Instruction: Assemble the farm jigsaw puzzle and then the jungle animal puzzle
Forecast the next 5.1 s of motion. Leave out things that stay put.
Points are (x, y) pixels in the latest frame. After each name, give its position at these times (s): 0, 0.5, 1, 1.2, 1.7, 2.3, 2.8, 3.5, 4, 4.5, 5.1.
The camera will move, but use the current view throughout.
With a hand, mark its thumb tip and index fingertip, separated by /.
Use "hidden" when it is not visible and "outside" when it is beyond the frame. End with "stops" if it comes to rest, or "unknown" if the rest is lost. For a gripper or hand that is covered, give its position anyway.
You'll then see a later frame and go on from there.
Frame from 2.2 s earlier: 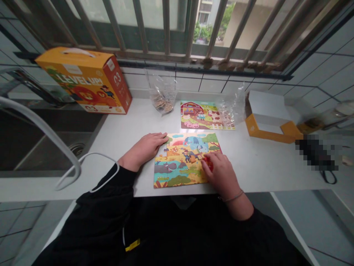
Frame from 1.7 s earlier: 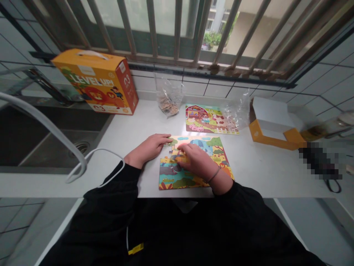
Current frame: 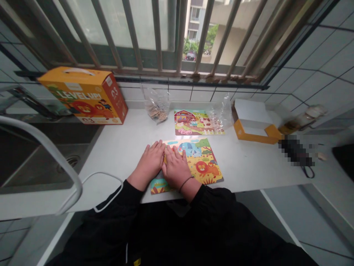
jungle animal puzzle: (187, 164) (187, 164) (187, 164) (187, 164) (187, 164) (187, 164) (187, 164) (187, 164) (187, 164) (181, 165) (177, 161)
left hand: (163, 154)/(165, 145) (166, 157)/(166, 145) (173, 168)/(169, 152) (184, 185)/(179, 165) (174, 197)/(174, 176) (163, 205)/(163, 185) (163, 203)/(162, 185) (163, 200)/(160, 179) (174, 200)/(168, 177) (194, 188)/(191, 166) (178, 183)/(178, 164)
right hand: (162, 163)/(163, 149) (169, 162)/(172, 148) (183, 160)/(188, 146) (183, 161)/(188, 147) (179, 163)/(186, 150) (180, 165)/(186, 152) (181, 165)/(187, 151) (181, 165)/(187, 151) (181, 165)/(187, 152) (178, 138)/(171, 134) (189, 134)/(186, 134)

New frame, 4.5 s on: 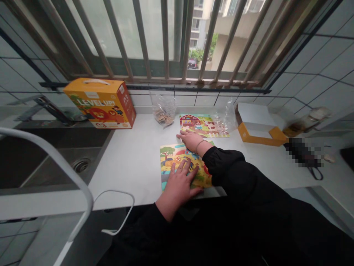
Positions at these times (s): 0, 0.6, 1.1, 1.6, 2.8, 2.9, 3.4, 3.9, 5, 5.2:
jungle animal puzzle: (189, 166) (185, 162) (163, 160) (166, 149) (164, 127) stops
farm puzzle: (204, 126) (211, 124) (214, 123) (214, 115) stops
clear plastic bag: (164, 109) (164, 109) (164, 109) (160, 110) (190, 131) (192, 133) (194, 135) (196, 136) stops
stack of puzzle pieces: (163, 117) (163, 117) (163, 117) (160, 118) (183, 135) (184, 135) (187, 135) (190, 134) stops
left hand: (202, 189)/(198, 167) (186, 184)/(186, 165) (164, 182)/(164, 163) (166, 168)/(166, 151) (165, 139)/(166, 132) (164, 139)/(165, 132) (177, 132)/(178, 132) (179, 134)/(177, 132) (180, 127)/(186, 132) (179, 127)/(183, 131)
right hand: (185, 140)/(178, 137) (195, 137)/(192, 137) (185, 130)/(183, 123) (166, 104)/(165, 104) (195, 130)/(191, 128) (193, 132)/(189, 127) unknown

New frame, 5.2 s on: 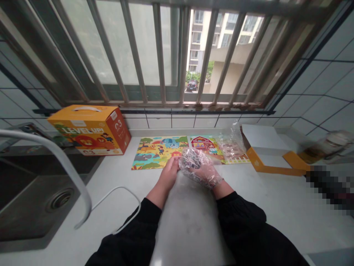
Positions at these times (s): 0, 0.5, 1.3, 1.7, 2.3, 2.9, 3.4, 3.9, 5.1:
clear plastic bag: (199, 165) (198, 167) (196, 171) (197, 175) (193, 177) (176, 168) (164, 151) hidden hidden
stack of puzzle pieces: (191, 160) (190, 164) (190, 166) (190, 171) (189, 173) (193, 176) (194, 175) (193, 179) (192, 179)
left hand: (177, 157)/(182, 158) (179, 158)/(187, 157) (181, 162)/(178, 156) (180, 165)/(179, 163) (178, 163)/(178, 163) (158, 150)/(157, 153) (143, 149)/(141, 150) unknown
right hand: (187, 168)/(192, 151) (186, 171)/(188, 153) (184, 177)/(186, 157) (187, 185)/(184, 163) (186, 186)/(182, 165) (192, 184)/(185, 170) (195, 183)/(187, 168) (194, 190)/(185, 171) (193, 192)/(184, 169)

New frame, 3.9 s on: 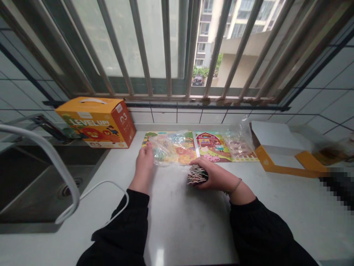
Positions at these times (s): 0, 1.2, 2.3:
single puzzle piece: hidden (226, 170) (206, 161)
right hand: (198, 186)/(190, 166) (196, 188)/(188, 165) (206, 162)/(206, 158)

